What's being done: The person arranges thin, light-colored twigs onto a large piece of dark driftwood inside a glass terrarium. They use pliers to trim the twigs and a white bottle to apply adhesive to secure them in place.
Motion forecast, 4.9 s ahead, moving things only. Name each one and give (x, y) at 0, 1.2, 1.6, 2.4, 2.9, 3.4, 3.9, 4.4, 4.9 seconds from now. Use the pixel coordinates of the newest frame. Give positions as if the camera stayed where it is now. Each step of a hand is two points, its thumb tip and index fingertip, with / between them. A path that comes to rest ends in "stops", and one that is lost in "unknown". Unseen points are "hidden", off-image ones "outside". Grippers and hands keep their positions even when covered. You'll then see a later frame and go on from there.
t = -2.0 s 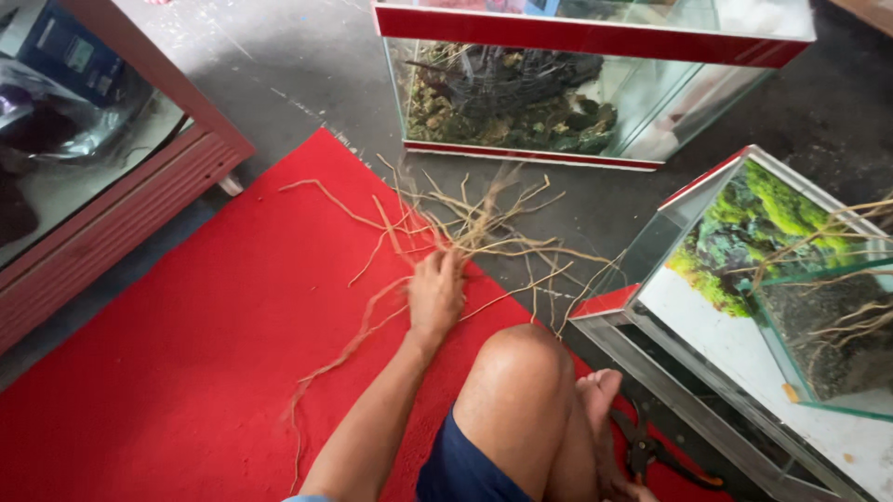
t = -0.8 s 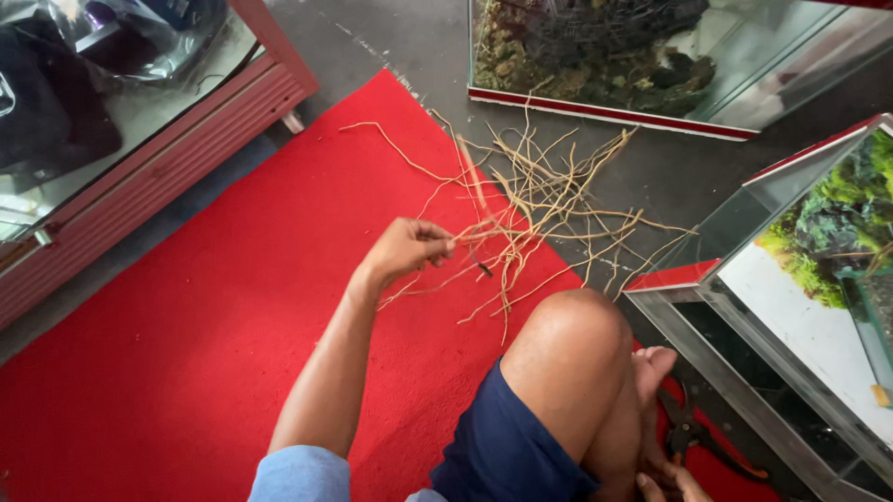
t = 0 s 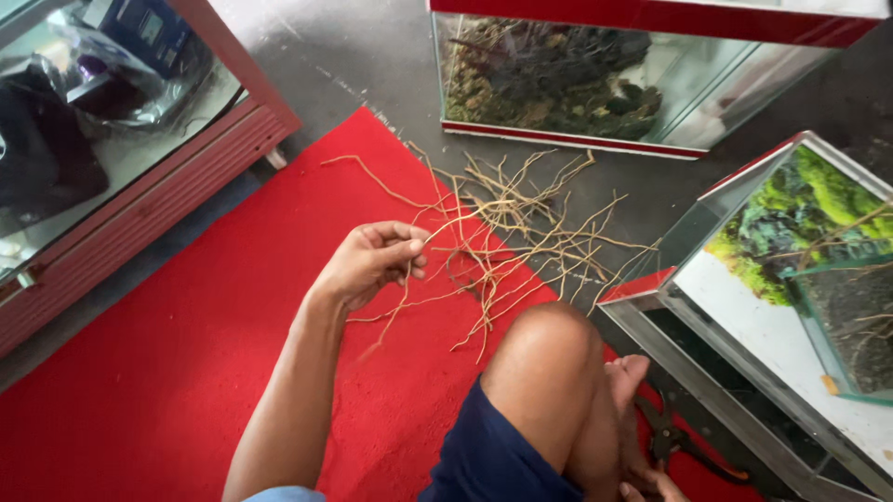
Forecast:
long thin pale twig: (423, 241) outside outside outside outside outside outside outside outside
left hand: (421, 246)/(425, 241) outside outside outside outside outside outside outside outside
right hand: (605, 383)/(613, 377) outside outside outside outside outside outside outside outside

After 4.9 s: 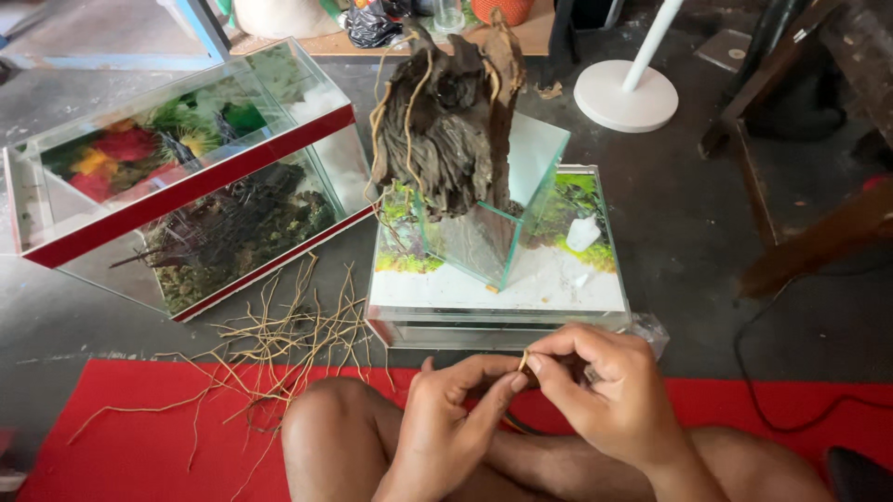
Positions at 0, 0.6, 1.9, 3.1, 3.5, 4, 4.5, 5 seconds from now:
long thin pale twig: (523, 363) (430, 299) (440, 187) (446, 203) (450, 207) (453, 210) stops
left hand: (518, 381)/(530, 372) (423, 280)/(433, 279) (398, 106)/(396, 111) (431, 101)/(428, 117) stops
right hand: (536, 358)/(529, 365) (505, 426)/(504, 374) (444, 200)/(446, 190) (448, 221)/(453, 210) (453, 241)/(464, 239) (465, 251)/(472, 248) (465, 247)/(468, 237) (472, 254)/(473, 247)

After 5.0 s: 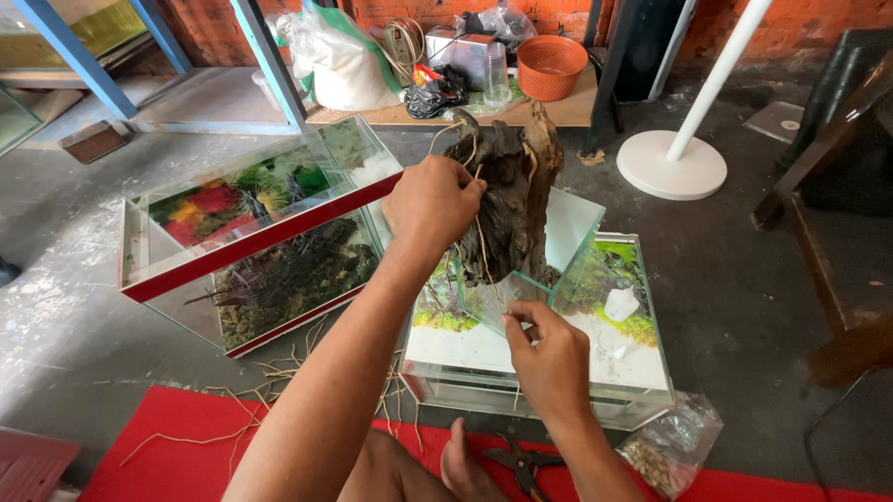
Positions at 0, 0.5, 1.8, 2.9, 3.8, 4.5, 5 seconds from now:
left hand: (479, 184)/(475, 189) (479, 185)/(474, 192) (414, 275)/(417, 276) (428, 400)/(430, 396) stops
right hand: (507, 320)/(509, 313) (506, 318)/(510, 310) (496, 299)/(496, 292) (481, 296)/(483, 297) stops

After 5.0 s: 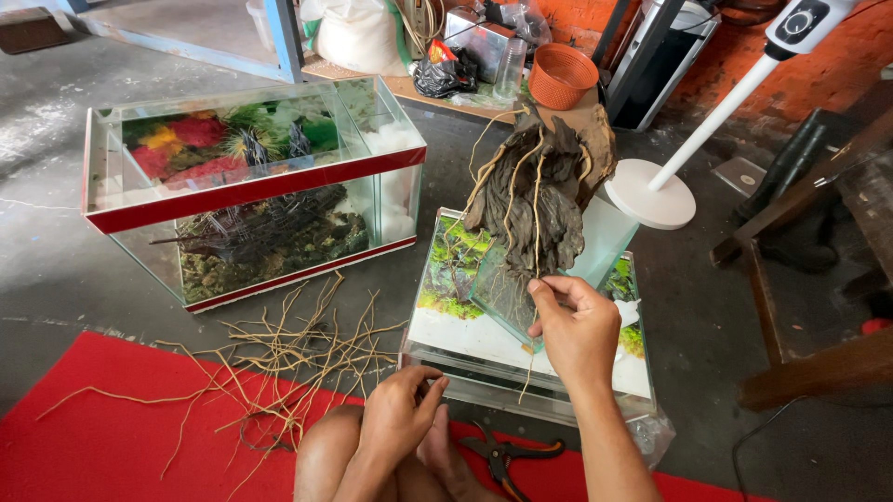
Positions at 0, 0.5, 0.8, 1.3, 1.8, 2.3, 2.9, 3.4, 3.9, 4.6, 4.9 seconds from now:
left hand: (443, 383)/(441, 379) (442, 382)/(442, 379) (443, 382)/(442, 380) (444, 383)/(441, 379) (443, 383)/(441, 380) (454, 343)/(453, 334) (538, 274)/(542, 254) (541, 273)/(544, 251) (548, 273)/(548, 246) (544, 273)/(544, 247) (542, 278)/(544, 250)
right hand: (536, 284)/(534, 286) (537, 285)/(534, 287) (537, 284)/(533, 287) (537, 284)/(533, 287) (536, 284)/(534, 287) (537, 282)/(534, 286) (540, 286)/(538, 283) (542, 288)/(541, 280) (529, 424)/(534, 423) (531, 355)/(545, 364) (530, 348)/(544, 357)

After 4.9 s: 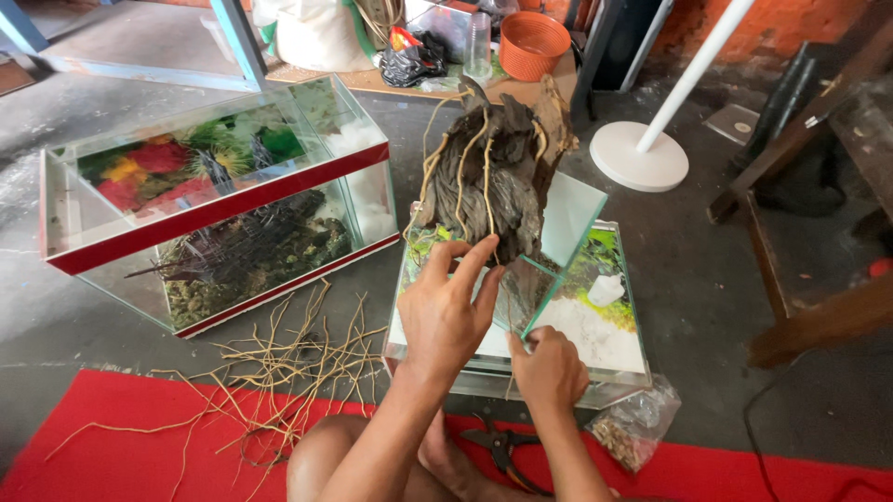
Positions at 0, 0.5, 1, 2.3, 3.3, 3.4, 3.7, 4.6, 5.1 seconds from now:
small brown cigarette butt: hidden hidden hidden (562, 428) (575, 362) (570, 355) (568, 345) stops
left hand: (498, 269)/(494, 240) (498, 266)/(491, 239) (499, 267)/(489, 237) (556, 428)/(555, 428) (589, 378)/(585, 376) (589, 374)/(566, 360) (583, 404)/(579, 385) (534, 446)/(531, 449) (466, 381)/(467, 387)
right hand: (512, 337)/(528, 345) (541, 353)/(548, 360) (560, 359)/(560, 352) (566, 435)/(564, 405) (689, 466)/(682, 436) (690, 467)/(688, 446) (679, 455)/(675, 440) (570, 357)/(576, 354) (574, 360)/(575, 361)

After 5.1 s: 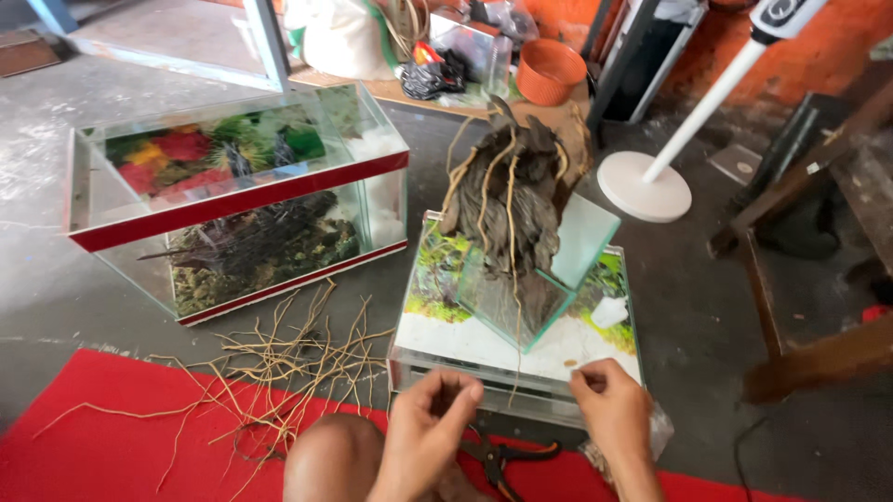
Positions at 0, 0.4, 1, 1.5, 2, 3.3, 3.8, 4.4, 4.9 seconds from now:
long thin pale twig: (513, 273) (513, 273) (511, 204) (512, 213) (512, 196) (514, 193) (514, 199) (520, 259) (523, 265)
left hand: (477, 389)/(476, 395) (512, 293)/(494, 267) (521, 236)/(501, 222) (517, 229)/(492, 236) (520, 220)/(498, 232) (513, 211)/(498, 225) (512, 212)/(500, 224) (519, 277)/(496, 267) (507, 293)/(493, 299)
right hand: (577, 378)/(578, 379) (617, 322)/(617, 316) (560, 152)/(557, 145) (554, 158)/(566, 154) (572, 167)/(569, 158) (531, 187)/(527, 178) (496, 180)/(512, 179) (509, 180)/(515, 191) (505, 176)/(516, 191)

